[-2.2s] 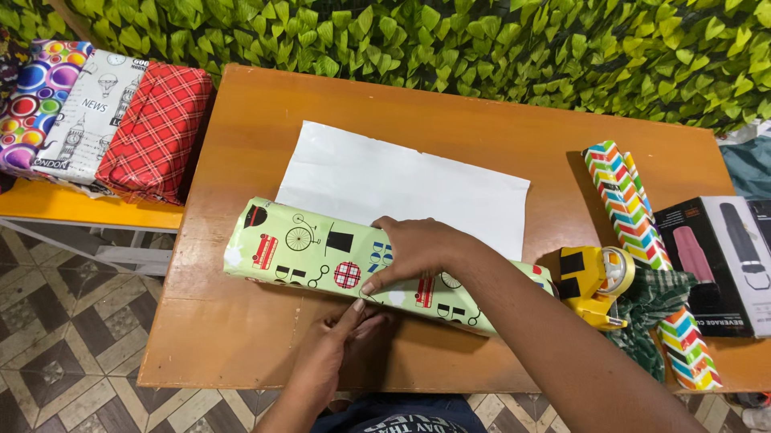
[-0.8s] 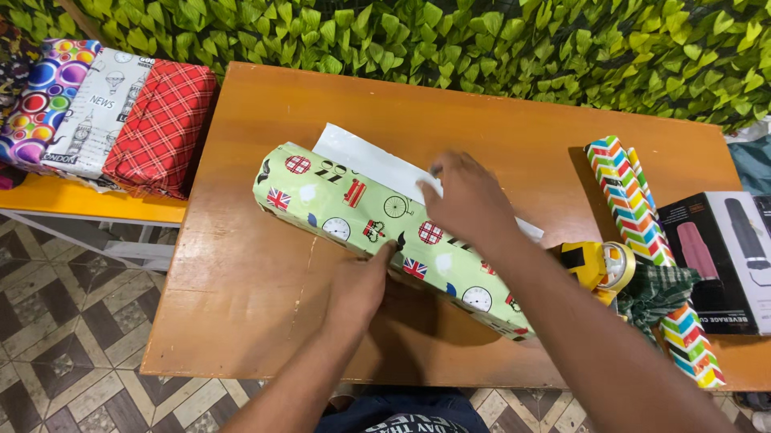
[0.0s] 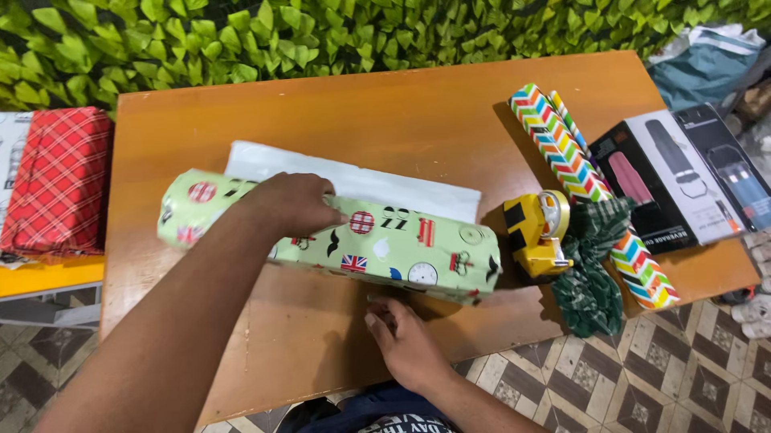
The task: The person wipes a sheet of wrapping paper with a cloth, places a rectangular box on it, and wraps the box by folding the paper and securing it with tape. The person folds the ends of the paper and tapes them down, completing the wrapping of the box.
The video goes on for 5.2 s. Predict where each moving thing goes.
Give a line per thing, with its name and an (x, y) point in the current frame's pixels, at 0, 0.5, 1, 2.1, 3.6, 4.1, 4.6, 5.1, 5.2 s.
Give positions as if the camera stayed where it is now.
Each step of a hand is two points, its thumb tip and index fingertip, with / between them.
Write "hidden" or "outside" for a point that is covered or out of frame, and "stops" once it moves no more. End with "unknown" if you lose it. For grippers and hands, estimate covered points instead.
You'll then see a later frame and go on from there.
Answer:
box in green patterned wrapping paper: (331, 238) (342, 236) (344, 194) (318, 221) stops
green checked cloth: (590, 267) (590, 267) (590, 267) (590, 267) (361, 294) (439, 227) (319, 322) (381, 254) (391, 253)
left hand: (341, 222)/(325, 207) (340, 208)/(311, 233) (339, 212)/(345, 233) (305, 357)/(302, 325) (285, 380)/(284, 341) (285, 374)/(277, 344) (270, 392)/(254, 364) (297, 397)/(279, 369) (302, 394)/(289, 368)
right hand: (369, 319)/(370, 306) (388, 226)/(391, 228) (372, 238)/(397, 185) (588, 283)/(617, 266) (342, 314)/(340, 293) (417, 234)/(430, 200) (296, 348)/(305, 325) (387, 267)/(400, 239) (384, 263)/(398, 240)

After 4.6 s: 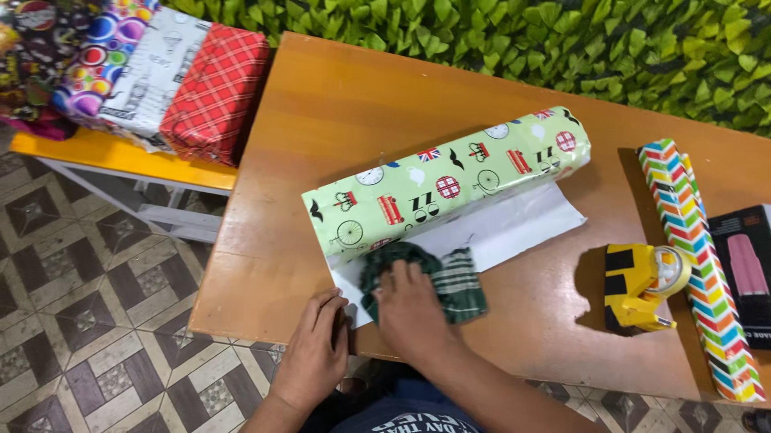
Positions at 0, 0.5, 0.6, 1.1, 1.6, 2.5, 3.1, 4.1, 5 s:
box in green patterned wrapping paper: (446, 186) (446, 186) (446, 186) (446, 186) (446, 186) (446, 186) (453, 190) (470, 187) (467, 187)
green checked cloth: (424, 279) (495, 235) (499, 237) (488, 226) (569, 325) (661, 335) (678, 331) stops
left hand: (345, 329)/(340, 300) (374, 341)/(367, 311) (379, 340)/(375, 313) (371, 333)/(366, 310) (369, 327)/(368, 301) (362, 312)/(360, 305) (354, 310)/(353, 294) (448, 234)/(447, 186) (426, 229)/(436, 191)
right hand: (376, 299)/(387, 281) (482, 253)/(499, 231) (476, 249)/(493, 232) (489, 236)/(494, 229) (552, 356)/(565, 331) (635, 346)/(687, 349) (506, 247)/(505, 224) (511, 213)/(514, 203) (546, 196)/(548, 185)

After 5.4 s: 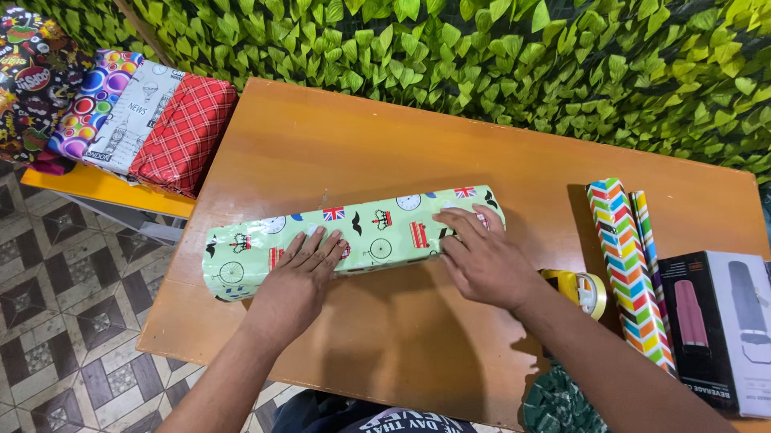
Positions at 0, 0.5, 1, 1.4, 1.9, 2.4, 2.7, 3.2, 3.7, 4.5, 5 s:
piece of clear tape: hidden hidden hidden hidden hidden hidden (581, 352) (554, 365) (396, 239) (391, 226) (399, 216)
left hand: (320, 275)/(338, 244) (339, 283)/(344, 237) (367, 267)/(367, 230) (366, 265)/(364, 229) (362, 263)/(362, 228) (360, 262)/(360, 226) (360, 262)/(360, 226) (363, 263)/(363, 228) (364, 267)/(358, 229) stops
right hand: (445, 257)/(447, 246) (407, 269)/(401, 248) (432, 279)/(437, 254) (575, 359)/(574, 354) (594, 331)/(583, 329) (596, 359)/(589, 362) (580, 357)/(568, 363) (556, 372)/(562, 361) (426, 276)/(429, 267) (423, 261)/(424, 246) (426, 256)/(409, 226)

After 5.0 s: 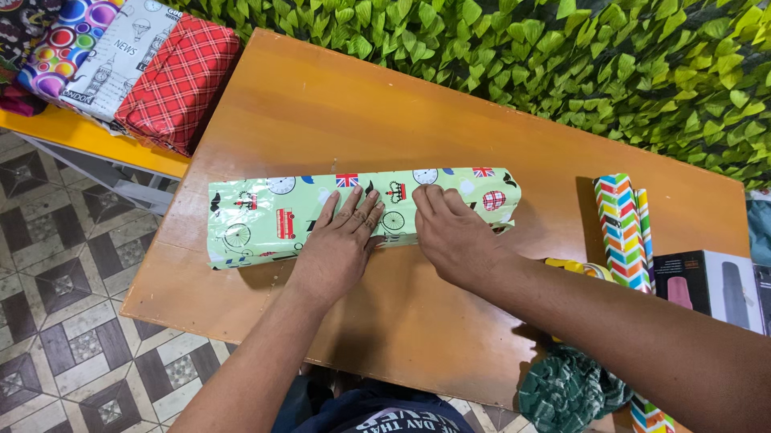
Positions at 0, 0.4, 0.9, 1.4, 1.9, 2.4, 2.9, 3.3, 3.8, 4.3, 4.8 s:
box in green patterned wrapping paper: (364, 215) (365, 216) (369, 213) (364, 208) (370, 204) (369, 198) (367, 196) (365, 194) (365, 194) (372, 198) (370, 203)
green checked cloth: (571, 390) (571, 390) (571, 390) (571, 390) (571, 390) (571, 390) (571, 390) (571, 390) (571, 390) (571, 390) (575, 335)
piece of clear tape: hidden hidden hidden hidden hidden hidden hidden hidden (572, 344) (559, 393) (543, 341)
left hand: (379, 242)/(378, 204) (380, 242)/(379, 203) (380, 240)/(379, 204) (324, 247)/(329, 203) (310, 241)/(315, 207) (309, 237)/(315, 206) (308, 238)/(313, 206) (305, 237)/(313, 206) (305, 237)/(312, 206) (312, 239)/(316, 208) (313, 242)/(316, 210)
right hand: (443, 234)/(430, 202) (440, 201)/(457, 126) (439, 255)/(433, 226) (438, 242)/(433, 220) (477, 277)/(487, 255) (597, 356)/(594, 356) (600, 340)/(589, 336) (585, 353)/(572, 349) (575, 347)/(564, 346) (559, 393)/(565, 394) (544, 342)/(551, 340)

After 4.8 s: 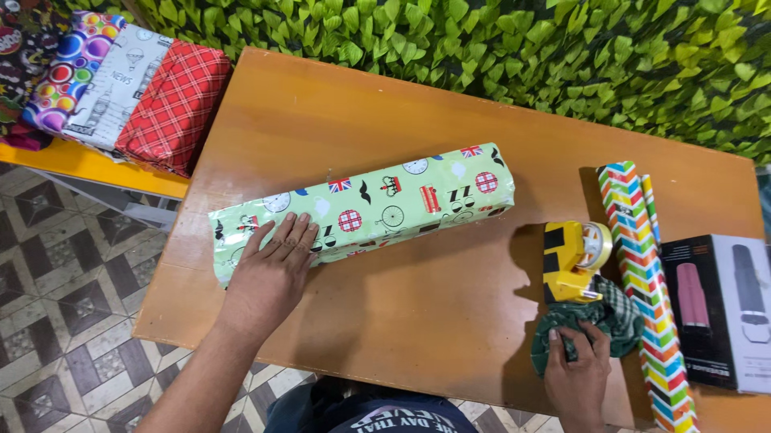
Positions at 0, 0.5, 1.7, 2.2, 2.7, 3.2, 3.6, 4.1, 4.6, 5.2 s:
box in green patterned wrapping paper: (364, 213) (360, 213) (344, 214) (366, 213) stops
piece of clear tape: (553, 336) (391, 263) (294, 240) (378, 270) (449, 292) (426, 268) (340, 253) (340, 253) (340, 251) (398, 252)
left hand: (311, 258)/(311, 225) (309, 259)/(309, 226) (294, 263)/(300, 226) (317, 257)/(314, 224) (321, 257)/(322, 226) (320, 258)/(322, 226) (320, 257)/(320, 226) (320, 263)/(319, 229) (326, 256)/(320, 225) (328, 252)/(317, 226)
right hand: (555, 336)/(561, 334) (397, 298)/(395, 288) (317, 247)/(300, 239) (403, 290)/(384, 275) (470, 322)/(452, 300) (441, 293)/(420, 270) (359, 268)/(346, 257) (360, 265)/(348, 253) (359, 265)/(345, 253) (412, 268)/(398, 257)

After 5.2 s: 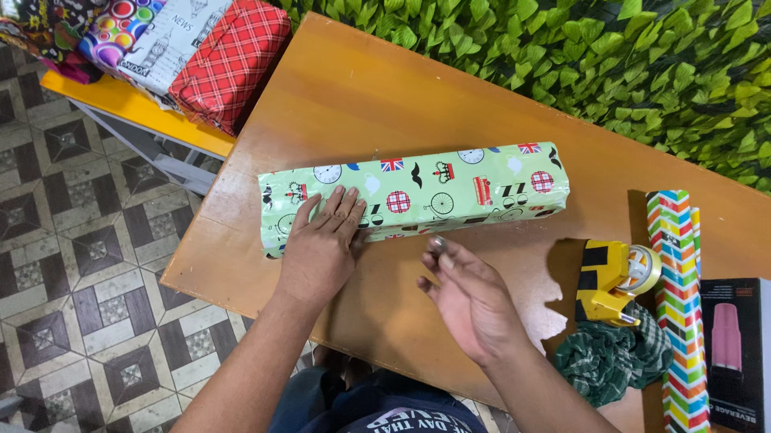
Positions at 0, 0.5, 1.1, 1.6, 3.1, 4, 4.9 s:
green checked cloth: (612, 357) (612, 357) (598, 364) stops
piece of clear tape: (437, 244) (520, 329) hidden hidden hidden hidden hidden
right hand: (449, 263)/(436, 249) (521, 339)/(514, 330) (616, 349)/(613, 345) (651, 354)/(631, 350) (629, 313)/(622, 318) (630, 348)/(613, 344) (593, 343)/(582, 349)

